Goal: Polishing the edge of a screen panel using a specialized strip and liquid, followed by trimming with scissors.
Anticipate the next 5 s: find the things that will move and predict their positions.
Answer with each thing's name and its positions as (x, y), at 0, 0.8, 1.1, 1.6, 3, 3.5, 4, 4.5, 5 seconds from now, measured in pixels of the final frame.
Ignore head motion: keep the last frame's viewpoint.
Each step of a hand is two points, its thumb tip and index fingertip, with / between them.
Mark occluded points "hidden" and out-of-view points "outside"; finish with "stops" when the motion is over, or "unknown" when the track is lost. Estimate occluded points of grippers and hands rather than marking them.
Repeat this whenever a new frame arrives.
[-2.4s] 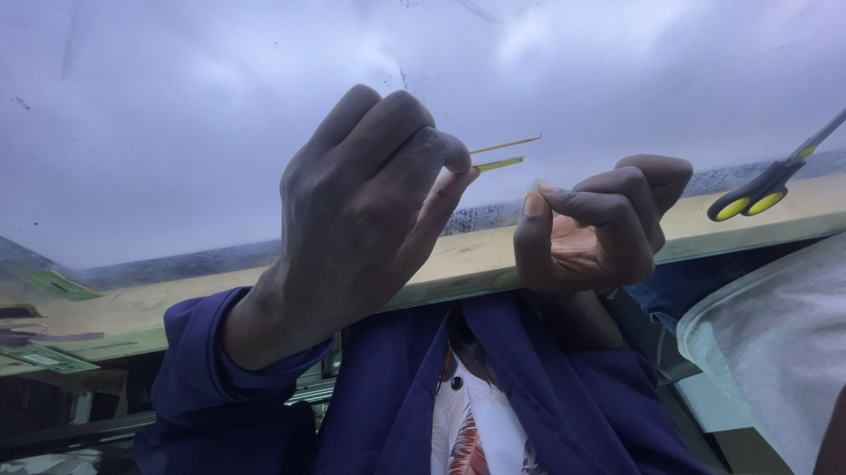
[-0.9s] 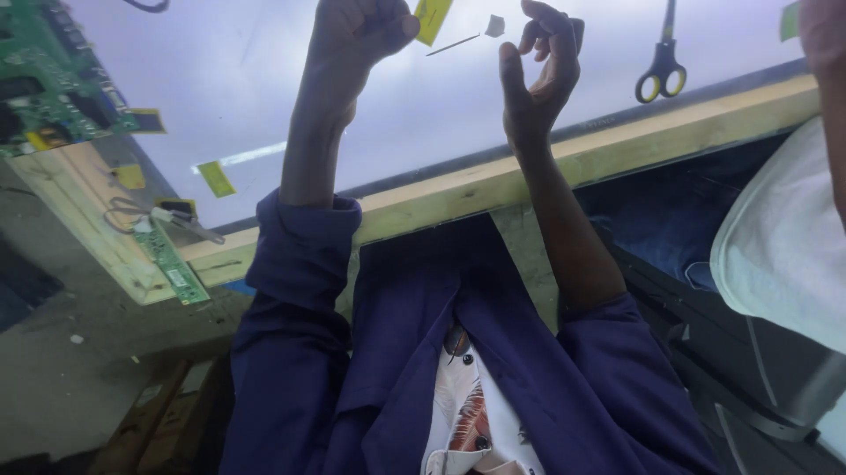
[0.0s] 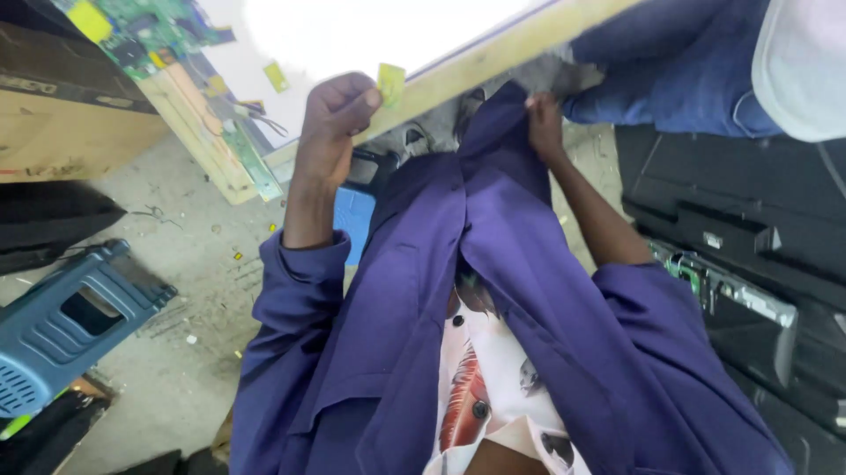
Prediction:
yellow-green flexible film chip: (390, 84) (468, 162) (453, 160) (492, 128) (478, 129) (503, 147) (515, 151) stops
left hand: (380, 96)/(377, 107) (460, 163)/(452, 169) (450, 165)/(440, 166) (481, 137)/(481, 139) (471, 139)/(467, 145) (497, 153)/(487, 160) (508, 156)/(498, 162) stops
right hand: (531, 103)/(527, 108) (493, 184)/(499, 180) (509, 178)/(508, 170) (561, 170)/(558, 165) (519, 181)/(514, 169) (505, 167)/(500, 169) stops

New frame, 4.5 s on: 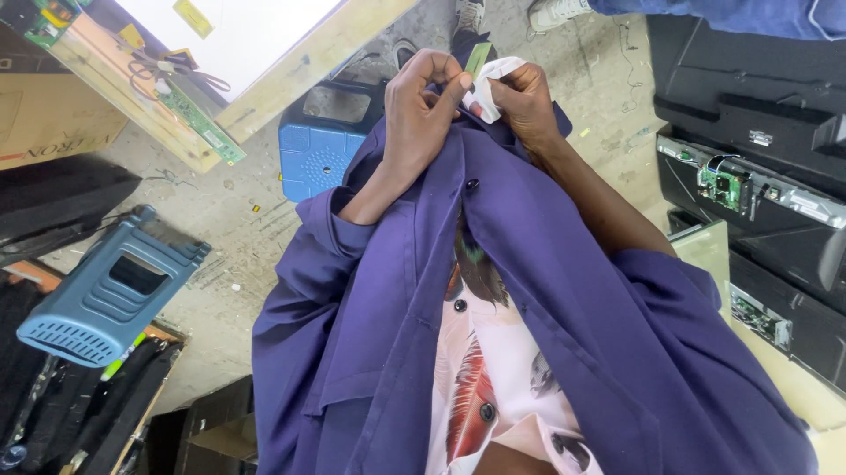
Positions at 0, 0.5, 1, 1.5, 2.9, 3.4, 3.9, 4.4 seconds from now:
yellow-green flexible film chip: (477, 61) (480, 63) (482, 68) (481, 70) (480, 75) (482, 79) (481, 82) (477, 76)
left hand: (468, 73)/(461, 81) (472, 74)/(462, 87) (475, 77)/(463, 89) (474, 79)/(463, 89) (474, 82)/(460, 94) (474, 86)/(461, 97) (474, 89)/(460, 101) (468, 83)/(458, 94)
right hand: (478, 82)/(476, 95) (481, 80)/(478, 92) (486, 77)/(480, 82) (489, 77)/(480, 82) (503, 69)/(488, 77) (495, 74)/(488, 83) (498, 74)/(488, 73) (499, 68)/(493, 79)

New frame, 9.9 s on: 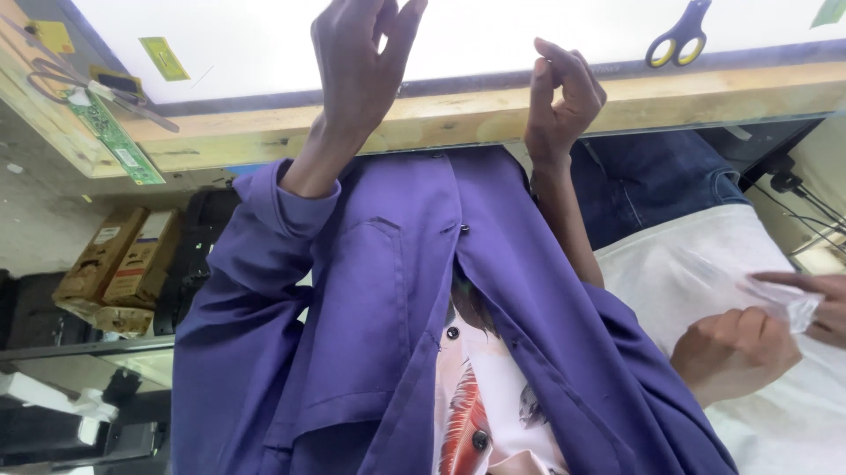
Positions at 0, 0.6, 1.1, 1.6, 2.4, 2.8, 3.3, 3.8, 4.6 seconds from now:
black and yellow scissors: (690, 21) (690, 21) (690, 21) (690, 21) (690, 21) (690, 21) (690, 21) (690, 21) (473, 85)
left hand: outside/(393, 29) outside unknown
right hand: (545, 58)/(537, 45) (543, 123)/(539, 113) (539, 113)/(539, 107) (533, 108)/(532, 102) (529, 115)/(519, 108) (518, 108)/(507, 107) (603, 34)/(609, 37) (536, 41)/(538, 40) (492, 122)/(493, 128)

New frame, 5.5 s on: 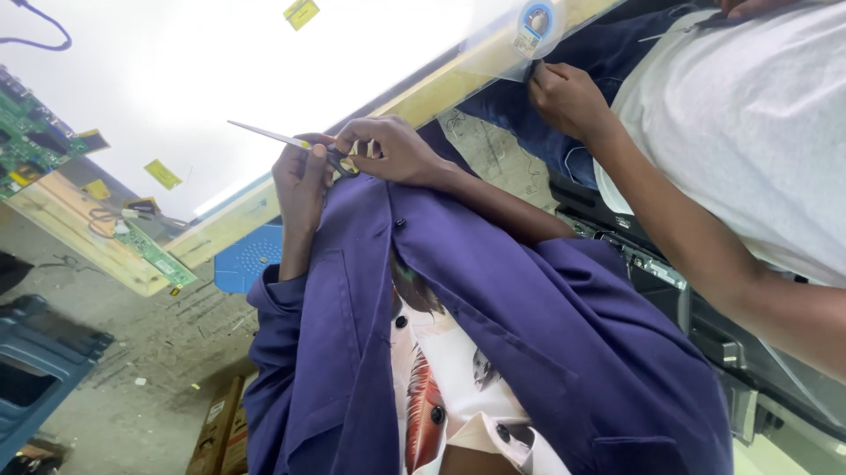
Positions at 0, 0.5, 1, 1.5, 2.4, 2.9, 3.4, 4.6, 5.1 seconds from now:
black and yellow scissors: (309, 146) (313, 149) (314, 149) (317, 150) (491, 168) (514, 152) (435, 149) (431, 150) (414, 159)
clear tape spool with blue centre: (537, 21) (537, 21) (537, 21) (537, 21) (537, 21) (518, 61) (338, 168) hidden hidden
left hand: (319, 144)/(331, 140) (326, 144)/(335, 141) (328, 145)/(337, 143) (330, 149)/(340, 147) (532, 85)/(533, 30) (513, 92)/(518, 12) (369, 183)/(324, 159) unknown
right hand: (349, 158)/(340, 148) (352, 163)/(344, 150) (355, 168)/(343, 150) (354, 173)/(349, 155) (487, 203)/(490, 182) (503, 191)/(507, 165) (452, 178)/(435, 153) (444, 180)/(422, 159) (430, 184)/(402, 168)

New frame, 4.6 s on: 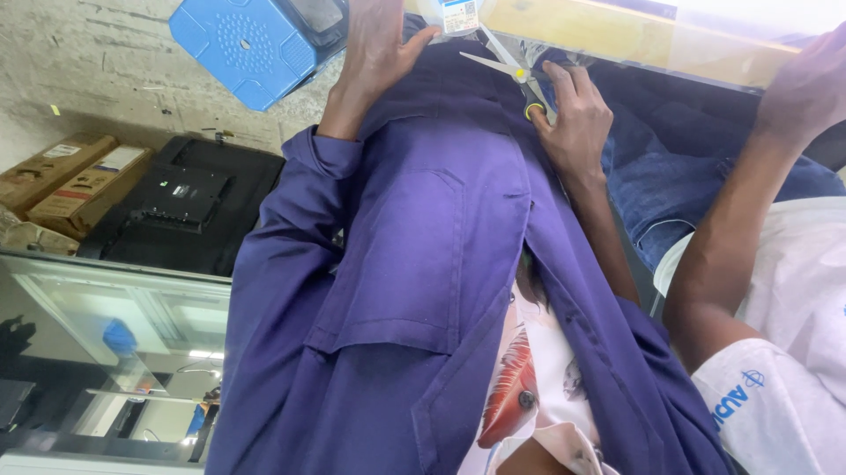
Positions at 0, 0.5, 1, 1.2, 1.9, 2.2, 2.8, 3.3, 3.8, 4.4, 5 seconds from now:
black and yellow scissors: (522, 75) (499, 68) (494, 68) (492, 68) (489, 67) (490, 67) (464, 86) (449, 72) (436, 64) (432, 61) (481, 65)
thin white tape strip: hidden hidden hidden hidden hidden hidden (405, 23) (398, 20) (395, 21) (393, 18) (372, 23)
right hand: (538, 109)/(546, 67) (524, 100)/(522, 56) (517, 100)/(514, 55) (517, 99)/(513, 53) (516, 98)/(511, 54) (518, 98)/(512, 53) (476, 123)/(470, 93) (459, 109)/(444, 91) (448, 98)/(430, 83) (438, 97)/(424, 81) (484, 88)/(479, 62)

